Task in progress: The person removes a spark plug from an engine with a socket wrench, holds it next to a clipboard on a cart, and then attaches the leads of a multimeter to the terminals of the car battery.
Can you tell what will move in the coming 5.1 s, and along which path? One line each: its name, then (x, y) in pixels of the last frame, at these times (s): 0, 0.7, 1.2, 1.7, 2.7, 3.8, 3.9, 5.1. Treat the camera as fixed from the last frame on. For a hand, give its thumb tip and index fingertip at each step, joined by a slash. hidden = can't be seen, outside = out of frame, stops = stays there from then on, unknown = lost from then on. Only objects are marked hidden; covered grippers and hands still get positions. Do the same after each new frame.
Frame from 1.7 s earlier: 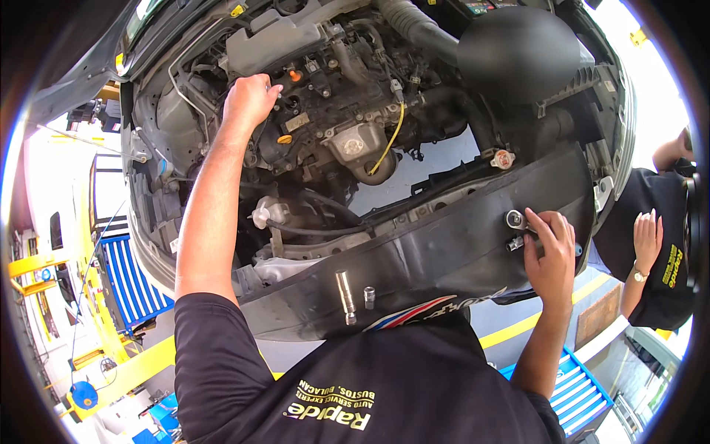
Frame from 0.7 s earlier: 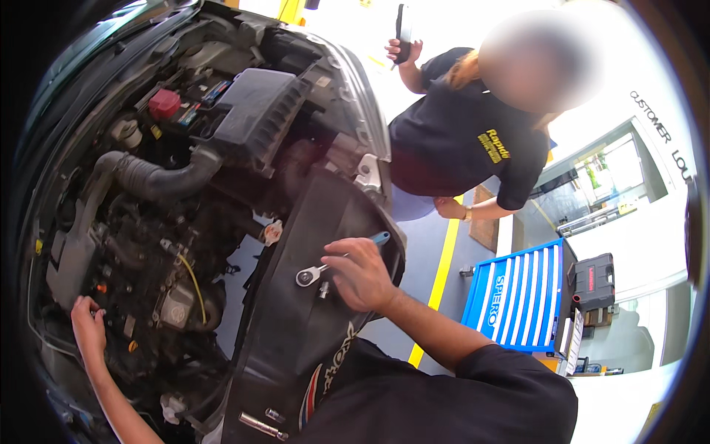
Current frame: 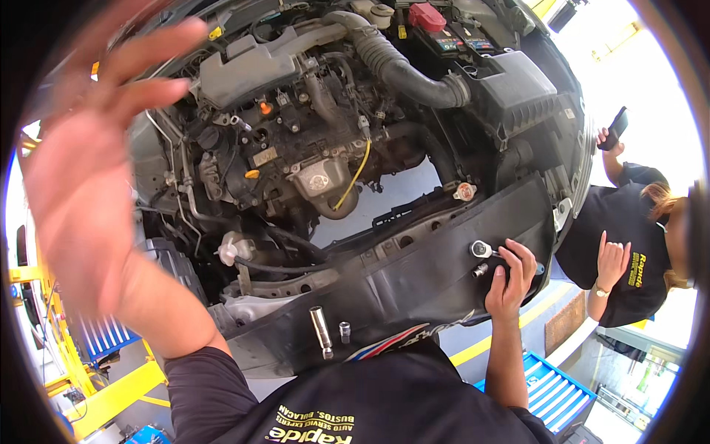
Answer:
left hand: (149, 131)/(172, 21) (299, 437)/(303, 347) (220, 98)/(215, 77) (234, 107)/(220, 109) (247, 113)/(231, 110) (249, 122)/(228, 122) (248, 123)/(228, 122) (238, 126)/(227, 123)

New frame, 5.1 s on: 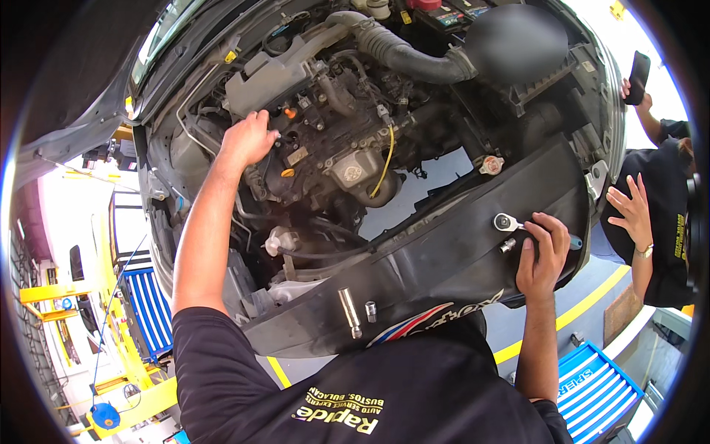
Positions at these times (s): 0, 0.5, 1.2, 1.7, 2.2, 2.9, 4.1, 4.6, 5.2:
spark plug socket on extension bar: (277, 141) (277, 138) (277, 135) (276, 129) (261, 125) (380, 164) (519, 236) (522, 249) (520, 238)
spark plug: hidden hidden hidden hidden hidden (342, 64) (509, 170) (518, 187) (515, 171)
black ignition coil: (245, 147) (245, 147) (245, 147) (245, 147) (245, 147) (245, 147) (272, 139) (260, 129) (254, 133)
left hand: (273, 131)/(262, 131) (283, 123)/(271, 121) (277, 134)/(270, 129) (274, 128)/(269, 122) (242, 105)/(227, 120) (371, 305)/(363, 298) (248, 127)/(250, 128) (285, 126)/(238, 130) (283, 134)/(235, 128)
right hand: (530, 240)/(531, 226) (529, 241)/(531, 226) (530, 240)/(531, 226) (532, 239)/(531, 226) (531, 240)/(531, 225) (354, 203)/(343, 207) (496, 259)/(488, 254) (503, 273)/(494, 269) (501, 260)/(491, 257)

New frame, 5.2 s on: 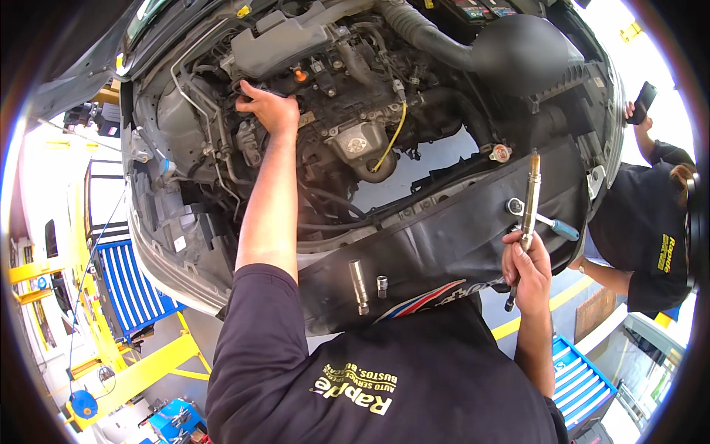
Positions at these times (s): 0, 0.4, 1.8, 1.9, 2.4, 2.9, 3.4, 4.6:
ratchet wrench with blue handle: (544, 220) (544, 220) (555, 209) (569, 235) (523, 394) (513, 411) (419, 383) (116, 319)
spark plug socket on extension bar: (528, 225) (513, 207) (563, 211) (579, 242) (529, 402) (519, 418) (411, 396) (109, 316)
spark plug: (536, 162) (499, 136) (531, 159) (564, 188) (545, 370) (535, 400) (397, 373) (104, 316)
long chrome socket: (358, 286) (358, 286) hidden hidden hidden hidden hidden (120, 337)
left hand: (289, 96)/(239, 83) (255, 87)/(237, 99) (384, 266)/(375, 250) (389, 262)/(383, 244) (517, 211)/(522, 193) (533, 272)/(538, 258) (325, 389)/(326, 384) (119, 334)/(118, 335)
right hand: (516, 243)/(506, 239) (498, 233)/(490, 228) (561, 225)/(567, 214) (568, 256)/(578, 249) (519, 401)/(525, 400) (504, 419)/(509, 415) (421, 398)/(423, 394) (118, 318)/(116, 314)

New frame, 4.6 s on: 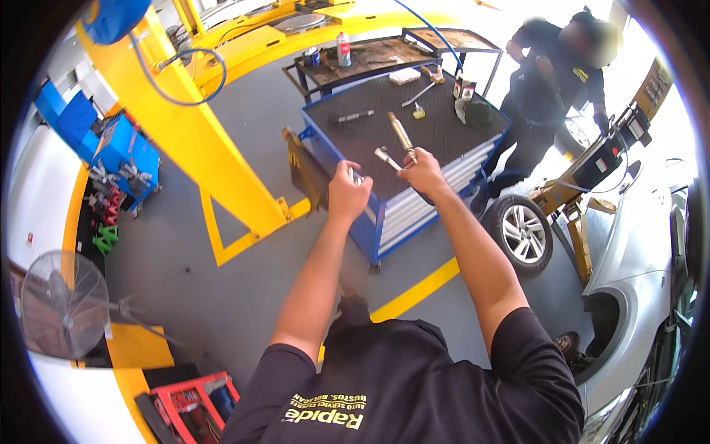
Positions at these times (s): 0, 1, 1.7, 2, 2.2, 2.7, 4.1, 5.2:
ratchet wrench with blue handle: (396, 165) (393, 153) (390, 149) (390, 149) (390, 149) (390, 149) hidden hidden
spark plug socket on extension bar: (405, 142) (422, 129) (432, 158) (426, 159) (411, 122) (412, 130) hidden hidden
spark plug: (392, 117) (409, 111) hidden hidden hidden hidden hidden hidden
long chrome socket: (355, 176) hidden (360, 145) (360, 145) (360, 145) hidden hidden hidden
dark green rag: (477, 113) (477, 113) (428, 122) (383, 96) (377, 110) (402, 116) hidden hidden
red battery tester with leads: hidden hidden hidden hidden hidden hidden (166, 410) (148, 434)
left hand: (366, 176)/(355, 168) (388, 133)/(384, 123) (428, 135)/(418, 136) (385, 96)/(374, 93) (382, 113)/(370, 103) (373, 120)/(370, 106) outside outside
right hand: (400, 173)/(408, 165) (416, 147)/(424, 149) (430, 166)/(435, 177) (424, 172)/(428, 181) (417, 141)/(418, 136) (434, 204)/(442, 188) (171, 417)/(166, 415) (153, 435)/(144, 434)

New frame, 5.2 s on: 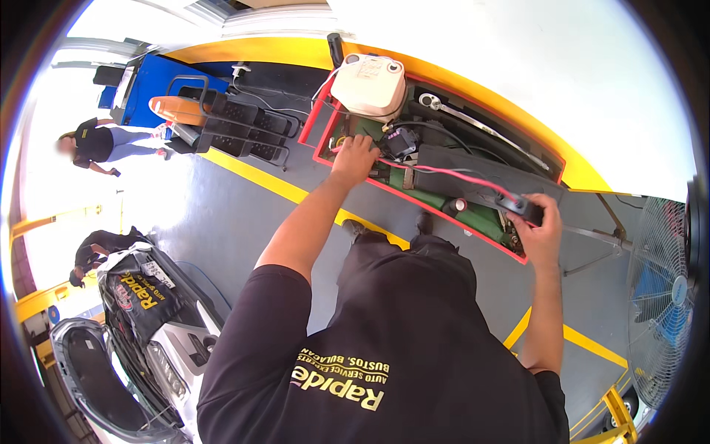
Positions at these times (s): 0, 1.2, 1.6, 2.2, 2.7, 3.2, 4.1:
red battery tester with leads: (521, 209) (180, 239) (97, 243) (98, 273) (90, 262) (95, 276) (94, 280)
red alligator clamp: hidden (246, 327) (157, 354) (123, 327) (105, 294) (102, 295) (96, 297)
black alligator clamp: hidden hidden (154, 351) (121, 326) (105, 298) (101, 295) (95, 291)
left hand: (368, 161)/(371, 153) (245, 325)/(247, 326) (155, 352)/(155, 351) (121, 331)/(123, 328) (104, 302)/(106, 299) (99, 284)/(92, 287) (95, 296)/(96, 297)
right hand: (511, 215)/(531, 198) (178, 235)/(169, 225) (90, 238)/(89, 240) (94, 271)/(97, 273) (87, 257)/(89, 267) (93, 274)/(97, 284) (93, 279)/(95, 286)

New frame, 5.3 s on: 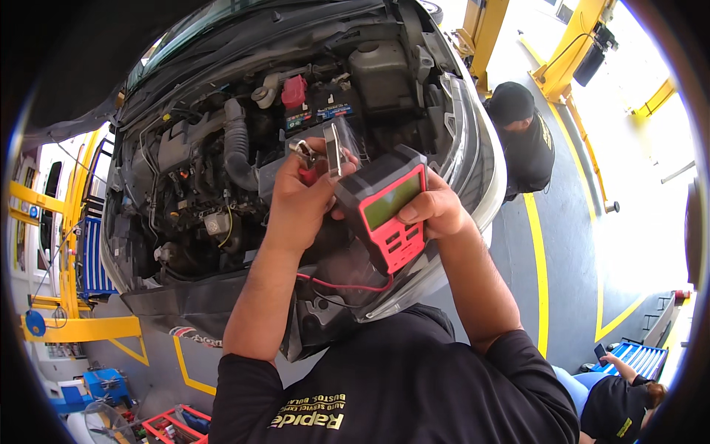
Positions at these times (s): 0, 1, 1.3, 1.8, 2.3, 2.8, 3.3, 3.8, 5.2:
red battery tester with leads: (390, 211) (480, 191) (464, 100) (458, 67) (439, 65) (404, 44) (387, 61) (385, 61) (385, 68)
red alligator clamp: (305, 162) (285, 56) (328, 66) (338, 62) (345, 66) (277, 51) (283, 91) (285, 90) hidden
black alligator clamp: (334, 152) (304, 50) (336, 65) (337, 67) stops
left hand: (346, 165)/(342, 149) (313, 40)/(306, 55) (327, 76)/(317, 70) (329, 70)/(323, 68) (345, 72)/(331, 66) (291, 64)/(279, 64) (298, 103)/(278, 100) (303, 100)/(283, 97) (305, 78)/(294, 88)
right hand: (409, 218)/(364, 183) (502, 195)/(480, 151) (483, 97)/(474, 90) (474, 58)/(466, 57) (453, 51)/(448, 53) (416, 28)/(410, 28) (396, 46)/(392, 46) (396, 45)/(391, 45) (393, 51)/(388, 51)

